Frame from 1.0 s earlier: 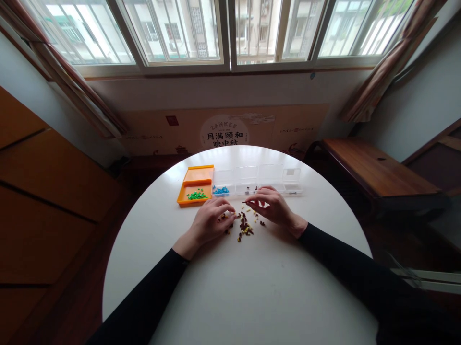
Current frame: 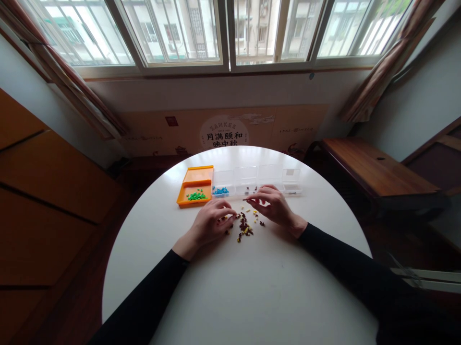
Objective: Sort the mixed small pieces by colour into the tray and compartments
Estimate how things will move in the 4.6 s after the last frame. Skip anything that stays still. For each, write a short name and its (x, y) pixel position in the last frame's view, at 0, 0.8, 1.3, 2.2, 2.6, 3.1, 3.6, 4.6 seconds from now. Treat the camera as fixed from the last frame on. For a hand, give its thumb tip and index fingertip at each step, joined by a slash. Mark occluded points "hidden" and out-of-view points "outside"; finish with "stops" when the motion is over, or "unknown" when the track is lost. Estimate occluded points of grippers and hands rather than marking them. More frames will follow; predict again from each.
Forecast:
small brown piece: (243, 199) (252, 191) hidden hidden hidden hidden hidden hidden
small brown piece: (238, 216) (234, 214) (239, 209) (239, 210) (244, 201) (244, 201) (245, 200) (253, 190)
left hand: (235, 217)/(237, 217) (234, 214)/(234, 217) (234, 211)/(237, 210) (237, 212)/(237, 213) (233, 214)/(229, 216) (233, 222)/(232, 218) (231, 221)/(232, 218) (222, 221)/(230, 216)
right hand: (249, 201)/(247, 202) (254, 191)/(256, 195) (243, 213)/(243, 213) (242, 213)/(242, 214) (246, 204)/(247, 204) (247, 204)/(247, 204) (248, 203)/(248, 203) (257, 188)/(258, 193)

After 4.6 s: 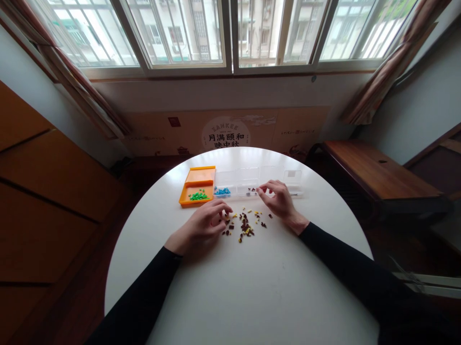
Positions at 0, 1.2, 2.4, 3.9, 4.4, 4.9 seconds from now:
small brown piece: hidden (232, 210) (241, 213) (242, 210) (256, 190) hidden
left hand: (224, 221)/(232, 217) (231, 210)/(232, 212) (240, 216)/(241, 214) (239, 215)/(239, 213) (231, 211)/(231, 214) (225, 220)/(230, 219)
right hand: (258, 189)/(260, 194) (246, 212)/(244, 214) (243, 215)/(245, 215) (245, 211)/(246, 212) (258, 190)/(258, 191) (253, 202)/(251, 204)

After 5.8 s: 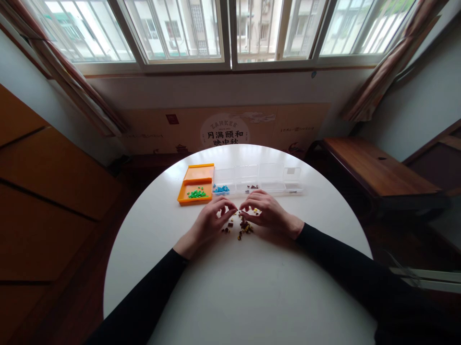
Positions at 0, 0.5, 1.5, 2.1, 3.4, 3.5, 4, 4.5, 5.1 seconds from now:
small brown piece: (238, 210) (240, 210) (240, 210) (240, 211) (249, 196) (249, 195) (254, 185) hidden hidden
left hand: (235, 210)/(235, 212) (238, 211)/(237, 213) (238, 212)/(237, 213) (238, 213)/(238, 214) (236, 213)/(237, 214) (235, 213)/(236, 214) (234, 212)/(235, 214) (231, 218)/(233, 216) (231, 223)/(235, 219)
right hand: (241, 214)/(243, 213) (242, 212)/(244, 213) (242, 212)/(244, 212) (242, 214)/(244, 214) (253, 198)/(252, 199) (253, 197)/(252, 198) (256, 185)/(256, 186) (256, 196)/(255, 198) (248, 216)/(244, 213)

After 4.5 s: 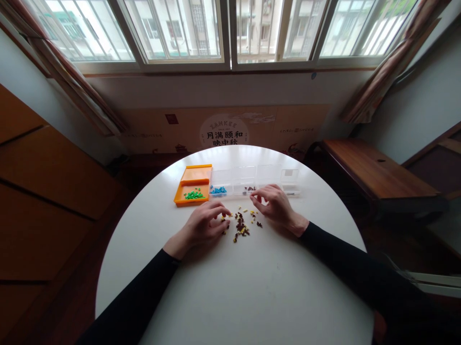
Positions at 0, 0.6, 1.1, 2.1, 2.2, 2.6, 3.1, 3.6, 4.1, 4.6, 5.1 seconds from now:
small brown piece: hidden hidden (239, 216) (239, 206) (240, 206) (237, 205) (237, 209) (238, 209) (238, 210) (249, 188) hidden
left hand: (228, 220)/(230, 218) (228, 225)/(231, 222) (229, 224)/(230, 224) (239, 209)/(238, 207) (239, 209)/(237, 208) (237, 207)/(236, 210) (236, 210)/(236, 210) (236, 212)/(235, 211) (234, 211)/(235, 211) (231, 210)/(230, 213) (227, 229)/(229, 225)
right hand: (253, 198)/(253, 200) (245, 218)/(240, 214) (243, 218)/(240, 218) (241, 205)/(241, 209) (240, 205)/(241, 209) (239, 210)/(238, 207) (240, 212)/(241, 211) (240, 213)/(241, 211) (240, 212)/(242, 211) (252, 190)/(252, 191) (253, 190)/(254, 192)

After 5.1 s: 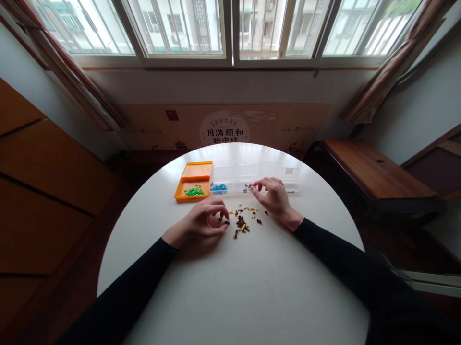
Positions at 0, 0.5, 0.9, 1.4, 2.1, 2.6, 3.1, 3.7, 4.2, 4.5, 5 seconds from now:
small brown piece: (227, 222) (227, 224) (227, 223) (231, 209) (236, 205) (236, 208) (237, 209) (238, 202) (247, 186) hidden hidden
small brown piece: hidden hidden hidden hidden hidden hidden hidden hidden (220, 223) (221, 223) (228, 208)
left hand: (227, 225)/(228, 221) (225, 223)/(228, 225) (225, 224)/(226, 224) (228, 210)/(228, 211) (234, 213)/(231, 209) (232, 210)/(232, 209) (232, 211)/(232, 211) (228, 208)/(229, 207) (216, 216)/(221, 216) (220, 222)/(220, 222) (227, 209)/(224, 211)
right hand: (253, 187)/(253, 190) (254, 190)/(253, 193) (253, 190)/(253, 194) (246, 201)/(244, 204) (240, 209)/(239, 208) (239, 212)/(240, 210) (239, 212)/(240, 211) (241, 204)/(242, 204) (252, 188)/(253, 187) (251, 189)/(252, 191) (243, 204)/(241, 205)

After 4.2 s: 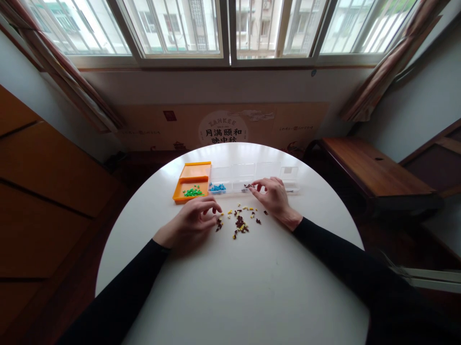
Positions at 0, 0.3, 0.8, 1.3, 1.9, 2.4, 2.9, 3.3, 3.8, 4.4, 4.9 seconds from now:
small brown piece: (220, 223) (220, 223) (227, 208) (233, 210) (234, 210) (234, 211) (241, 192) (246, 186) hidden hidden hidden
small brown piece: hidden hidden (220, 226) (220, 226) (220, 226) (220, 226) (220, 226) (220, 226) (220, 225) (223, 220) (224, 216)
left hand: (215, 217)/(220, 216) (219, 223)/(219, 222) (226, 209)/(223, 211) (234, 211)/(231, 214) (232, 213)/(232, 212) (232, 213)/(232, 212) (229, 209)/(230, 210) (228, 210)/(228, 213) (220, 228)/(219, 226) (222, 219)/(222, 222) (222, 216)/(222, 218)
right hand: (251, 188)/(252, 187) (250, 189)/(251, 191) (242, 204)/(240, 205) (236, 214)/(235, 213) (237, 213)/(237, 212) (237, 213)/(237, 212) (244, 194)/(244, 196) (251, 186)/(252, 187) (250, 191)/(249, 193) stops

